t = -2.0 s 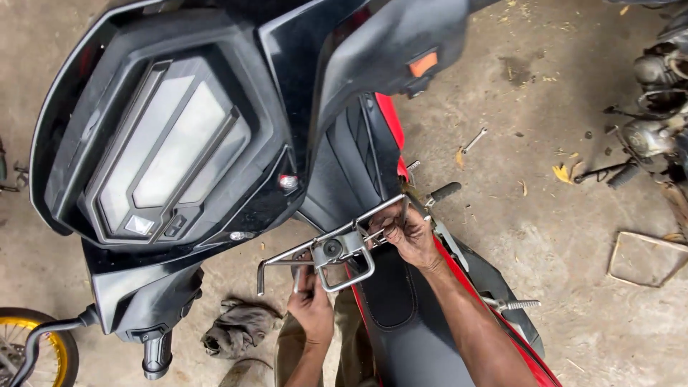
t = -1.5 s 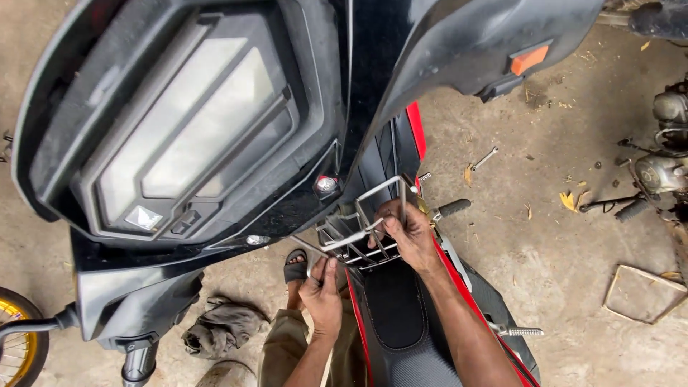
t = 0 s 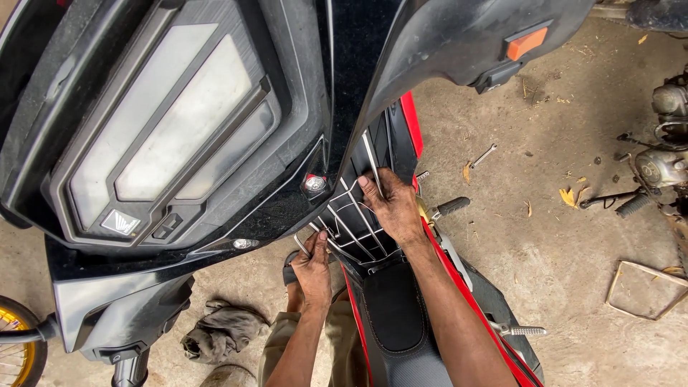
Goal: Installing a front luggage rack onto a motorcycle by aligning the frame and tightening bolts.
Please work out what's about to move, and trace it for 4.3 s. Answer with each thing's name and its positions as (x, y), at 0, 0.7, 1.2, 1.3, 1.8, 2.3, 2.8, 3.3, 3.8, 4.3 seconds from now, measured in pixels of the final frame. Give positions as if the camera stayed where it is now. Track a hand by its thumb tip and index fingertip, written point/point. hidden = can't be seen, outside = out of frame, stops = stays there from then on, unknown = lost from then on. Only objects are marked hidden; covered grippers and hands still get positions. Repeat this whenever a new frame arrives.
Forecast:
chrome wire luggage rack: (353, 215) (354, 210) (352, 204) (353, 204) (351, 203) (351, 203) (351, 203) (353, 194) (365, 205) (361, 212)
L-shaped steel hex key: (301, 245) (299, 274) (322, 312) (324, 349) (394, 280) (377, 269) (353, 262) (351, 252) (342, 248) (349, 231)
left hand: (325, 234)/(328, 233) (309, 262)/(314, 251) (349, 312)/(350, 289) (353, 322)/(360, 304) (377, 308)/(382, 282) (364, 299)/(366, 282) (352, 289)/(349, 277) (343, 242)/(352, 234) (333, 223)/(340, 212) (339, 209)/(345, 206)
right hand: (363, 177)/(363, 181) (373, 220)/(373, 216) (381, 257)/(367, 244) (395, 249)/(384, 236) (416, 247)/(408, 245) (399, 240)/(388, 245) (359, 234)/(350, 239) (328, 202)/(320, 197) (332, 193)/(325, 192) (359, 143)/(362, 127)

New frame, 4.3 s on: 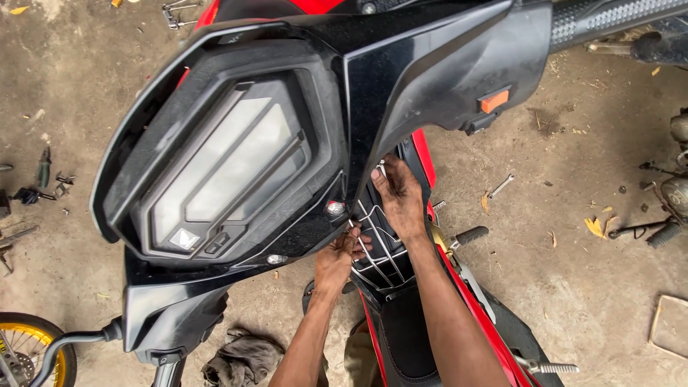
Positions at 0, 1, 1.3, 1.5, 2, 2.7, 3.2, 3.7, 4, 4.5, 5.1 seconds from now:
L-shaped steel hex key: (365, 250) (354, 232) (354, 235) (356, 235) (358, 236) (361, 227) (366, 230) (362, 231) (358, 229) (356, 229) (352, 233)
right hand: (373, 168)/(376, 154) (383, 167)/(379, 156) (383, 170)/(376, 160) (383, 170)/(378, 162) (382, 168)/(376, 160) (387, 169)/(387, 158) (396, 173)/(392, 161) (388, 169)/(387, 157) (385, 169)/(380, 158) (383, 173)/(376, 165) (385, 173)/(377, 164)

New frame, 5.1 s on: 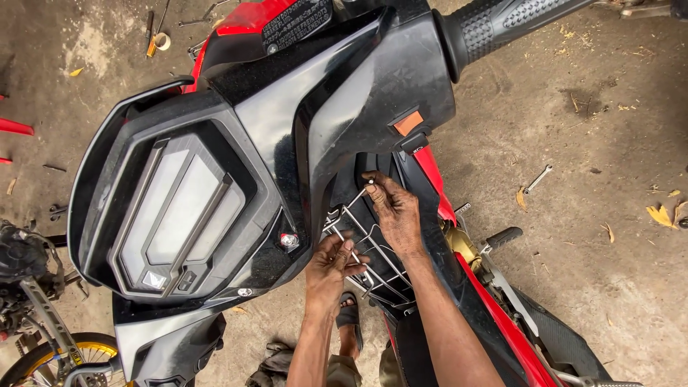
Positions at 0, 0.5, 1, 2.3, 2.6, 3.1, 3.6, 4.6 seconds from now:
left hand: (349, 239)/(354, 238) (350, 236)/(353, 240) (344, 239)/(347, 235) (342, 228)/(347, 225) (343, 229)/(348, 222) (343, 229)/(346, 226) stops
right hand: (372, 186)/(364, 177) (371, 187)/(364, 179) (371, 186)/(363, 179) (369, 186)/(363, 178) (370, 186)/(364, 177) (368, 185)/(368, 168) (372, 287)/(362, 284) (382, 271)/(365, 281)

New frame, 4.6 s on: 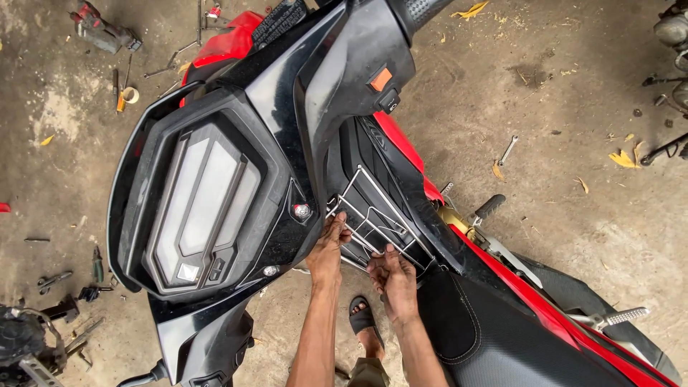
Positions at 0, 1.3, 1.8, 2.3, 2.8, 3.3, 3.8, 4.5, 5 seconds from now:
chrome wire luggage rack: (371, 224) (371, 223) (373, 224) (375, 224) (374, 226) (373, 224) (376, 223) (380, 253) (380, 253)
left hand: (343, 220)/(343, 215) (355, 221)/(351, 225) (352, 217)/(355, 223) (351, 218)/(354, 221) (347, 217)/(352, 221) (352, 227)/(353, 220) (348, 226)/(352, 221) (364, 302)/(368, 306) (373, 285)/(371, 281)
right hand: (388, 246)/(375, 259) (391, 248)/(373, 258) (383, 254)/(377, 251) (382, 268)/(382, 248) (382, 259)/(386, 245) (385, 259)/(376, 262) (387, 249)/(372, 259) (422, 293)/(429, 288) (417, 242)/(419, 235)

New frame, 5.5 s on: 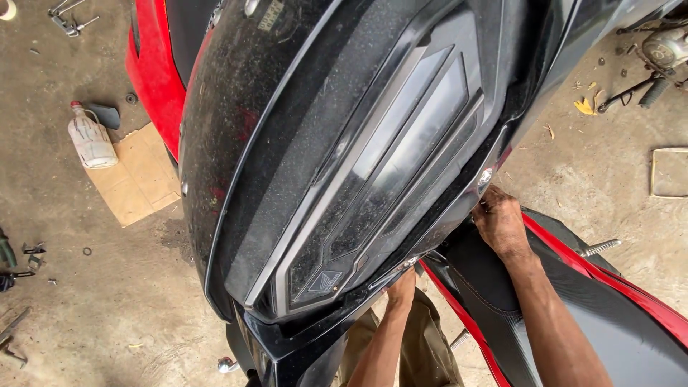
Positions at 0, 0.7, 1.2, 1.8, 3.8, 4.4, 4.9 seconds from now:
L-shaped steel hex key: hidden (387, 282) (342, 331) (307, 370) hidden hidden hidden
left hand: (412, 241)/(412, 239) (408, 277)/(404, 271) outside (307, 382)/(306, 379) (341, 243)/(339, 235) (423, 263)/(426, 259) (426, 265)/(427, 265)
right hand: (470, 200)/(471, 203) (459, 196)/(462, 190) (464, 200)/(469, 194) (386, 353)/(385, 348) unknown

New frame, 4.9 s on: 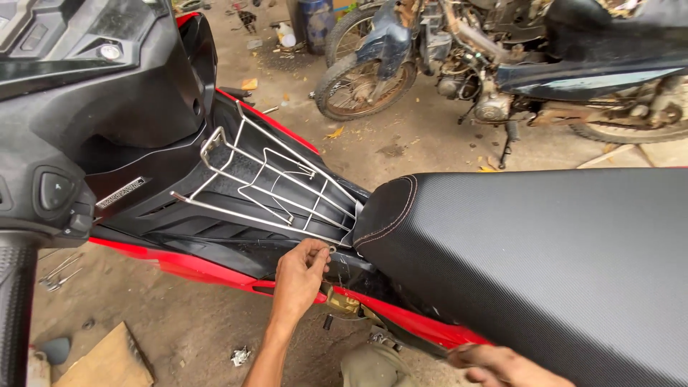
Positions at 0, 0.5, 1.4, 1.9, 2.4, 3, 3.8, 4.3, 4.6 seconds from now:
chrome wire luggage rack: (274, 185) (274, 185) (274, 185) (274, 185) (274, 185) (280, 172) (278, 172) (271, 177) (273, 176)
small bolt with washer: (332, 250) (343, 303) (357, 320) hidden hidden (347, 223) hidden hidden hidden
left hand: (325, 252)/(330, 256) (338, 303)/(333, 290) (351, 325)/(353, 316) (354, 356)/(363, 354) (310, 259)/(317, 243) (314, 222)/(315, 222) (309, 211)/(312, 213) (314, 220)/(296, 217) (318, 251)/(314, 247)
right hand: (474, 373)/(453, 361) (398, 333)/(393, 348) (362, 324)/(356, 332) (347, 364)/(362, 368) unknown

